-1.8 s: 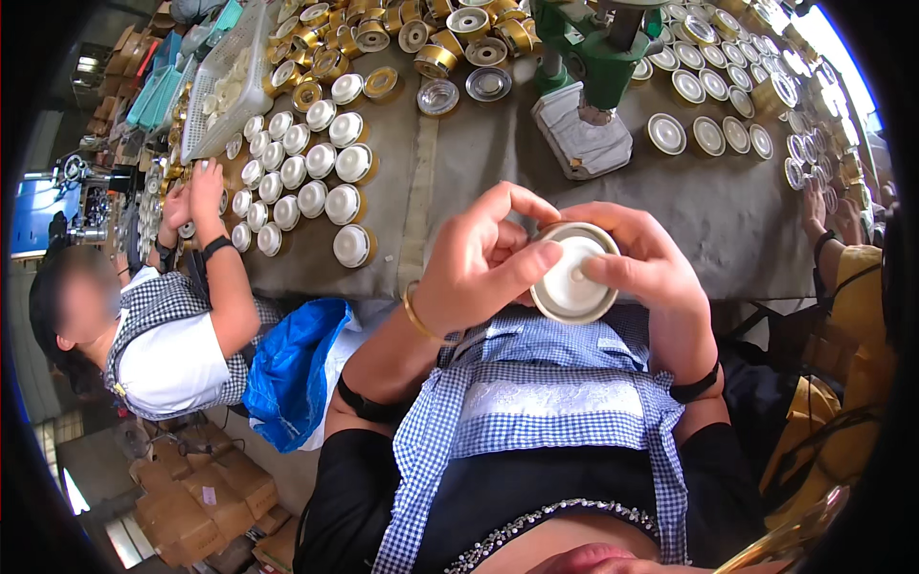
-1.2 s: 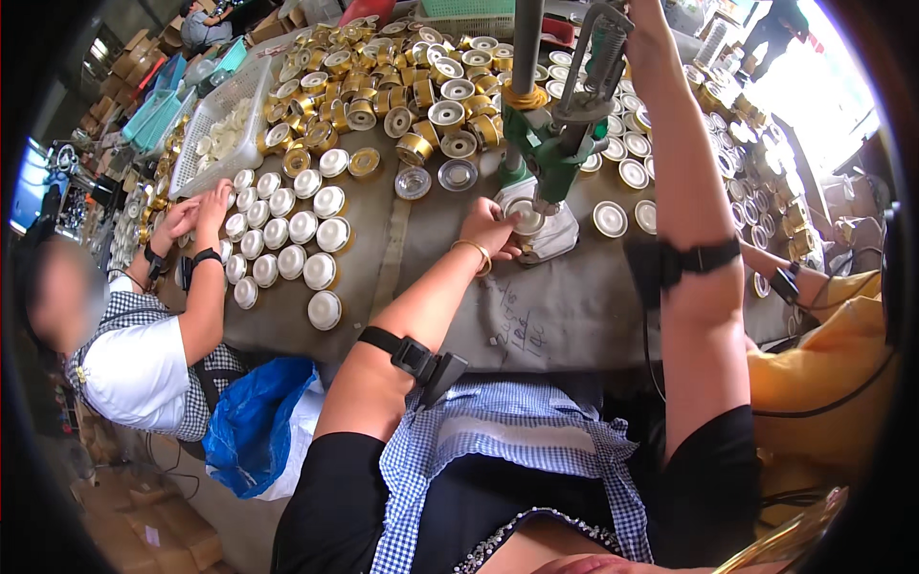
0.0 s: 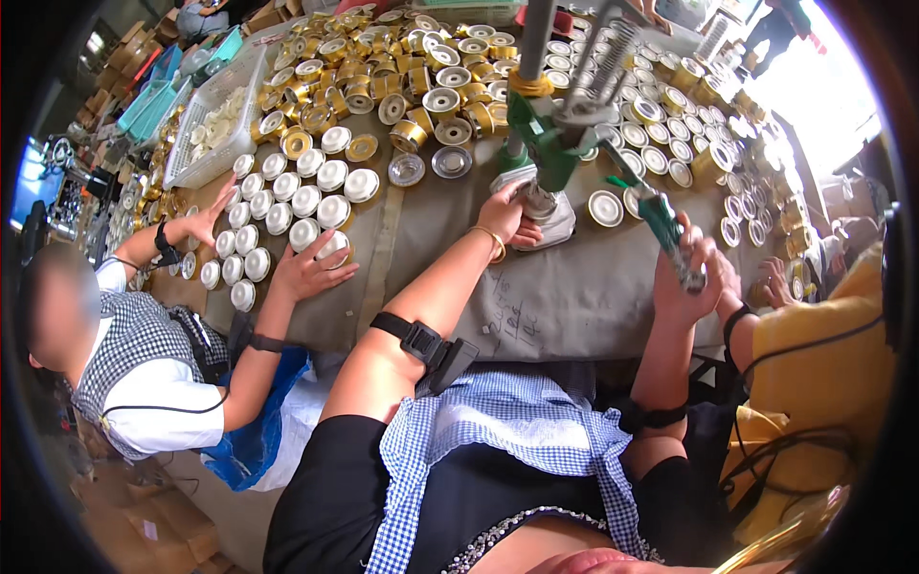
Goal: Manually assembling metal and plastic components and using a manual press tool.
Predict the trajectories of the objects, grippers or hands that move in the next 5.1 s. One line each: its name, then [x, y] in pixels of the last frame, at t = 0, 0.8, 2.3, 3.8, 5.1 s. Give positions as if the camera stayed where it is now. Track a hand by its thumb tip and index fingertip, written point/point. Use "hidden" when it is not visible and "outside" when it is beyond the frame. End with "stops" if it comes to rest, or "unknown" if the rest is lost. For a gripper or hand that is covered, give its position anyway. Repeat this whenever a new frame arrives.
gold cap with white insert: [537, 202] [561, 296] [674, 251] [640, 250] hidden
gold cap with white insert: [333, 250] [333, 250] [372, 227] [438, 277] [504, 227]
left hand: [519, 205]/[526, 184] [547, 290]/[546, 284] [431, 270]/[410, 239] [485, 294]/[471, 241] [500, 231]/[495, 231]
right hand: [722, 260]/[700, 254] [568, 296]/[554, 279] [660, 246]/[677, 227] [479, 306]/[497, 261] [589, 193]/[587, 182]

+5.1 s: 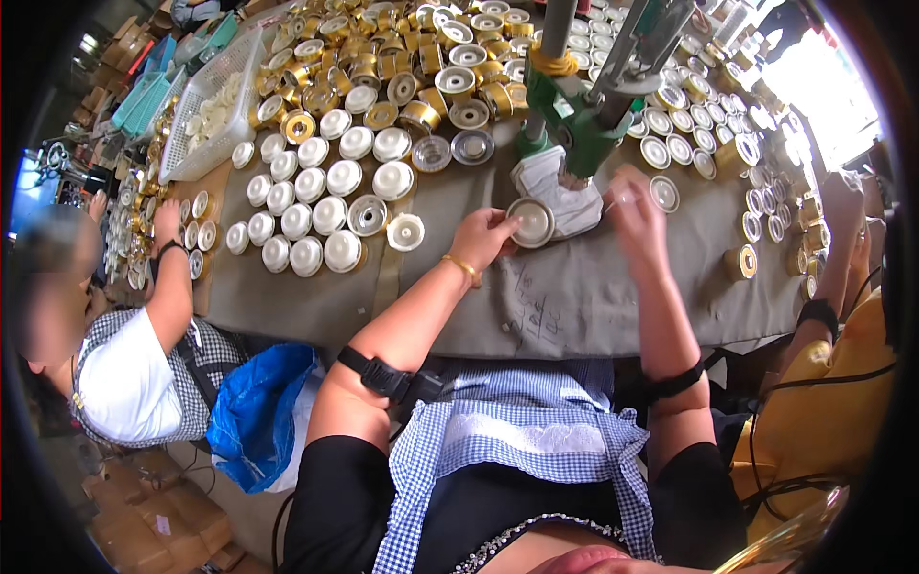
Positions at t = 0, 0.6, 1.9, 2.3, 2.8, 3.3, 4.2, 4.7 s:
gold cap with white insert: [530, 222] [565, 190] [578, 255] [579, 283] [619, 247] [669, 233] stops
gold metal cap shell: [368, 217] [368, 217] [368, 217] [368, 217] [368, 217] [368, 217] [445, 263] [487, 295]
white plastic insert: [405, 231] [405, 231] [405, 231] [405, 231] [401, 232] [471, 266] [542, 275] [494, 300]
left hand: [519, 222]/[513, 221] [544, 175]/[549, 172] [552, 250]/[551, 251] [562, 288]/[549, 265] [453, 256]/[425, 223] [476, 260]/[477, 253] [457, 286]/[434, 240] [510, 317]/[486, 266]
right hand: [618, 185]/[614, 172] [796, 171]/[760, 161] [583, 271]/[586, 229] [595, 310]/[584, 249] [609, 268]/[626, 231] [484, 294]/[483, 238] [531, 288]/[551, 246] [508, 316]/[510, 271]

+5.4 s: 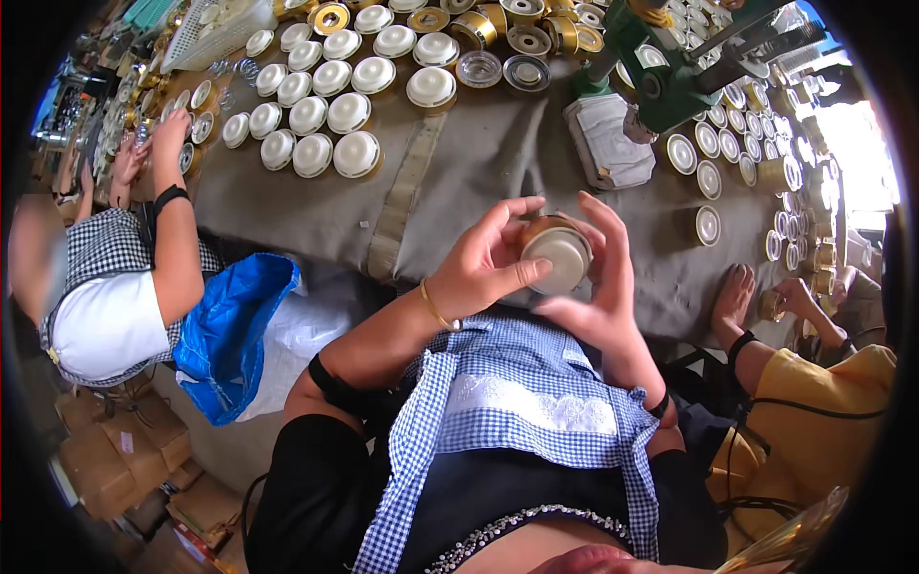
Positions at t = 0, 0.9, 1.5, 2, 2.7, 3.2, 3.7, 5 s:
gold metal cap shell: [554, 253] [599, 144] [608, 142] [612, 130] [612, 220] [744, 229] stops
white plastic insert: [554, 263] [604, 141] [614, 139] [617, 127] [705, 189] [748, 229] stops
gold cap with white insert: [355, 154] [355, 154] [355, 154] [355, 154] [355, 154] [355, 154] [355, 154] [430, 185]
green manual lever press: [663, 89] [663, 89] [658, 88] [663, 75] [643, 79] [654, 77] [595, 112] [617, 117]
left hand: [546, 270]/[545, 205] [576, 126]/[563, 129] [602, 123]/[600, 114] [604, 129]/[604, 104] [580, 209]/[585, 200] [455, 240]/[458, 217] [446, 240]/[451, 228] [451, 210]/[418, 161]
right hand: [551, 283]/[583, 208] [783, 65]/[746, 36] [816, 207]/[796, 210] [809, 225]/[782, 233] [618, 220]/[627, 200] [629, 104]/[643, 94] [567, 132]/[583, 122] [463, 214]/[480, 179]

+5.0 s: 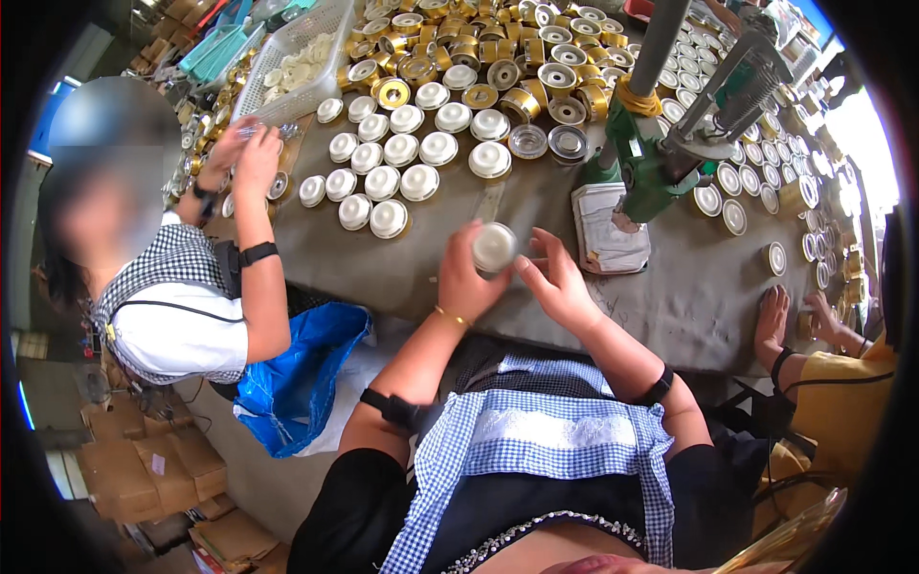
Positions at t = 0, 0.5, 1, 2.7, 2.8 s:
gold cap with white insert: [492, 247] [567, 269] [583, 276] [602, 273] [601, 274]
left hand: [510, 268]/[481, 226] [563, 271]/[560, 247] [580, 282]/[578, 248] [598, 269]/[590, 250] [596, 266]/[587, 249]
right hand: [522, 271]/[534, 240] [572, 291]/[604, 237] [588, 312]/[598, 258] [614, 277]/[613, 258] [612, 277]/[611, 260]

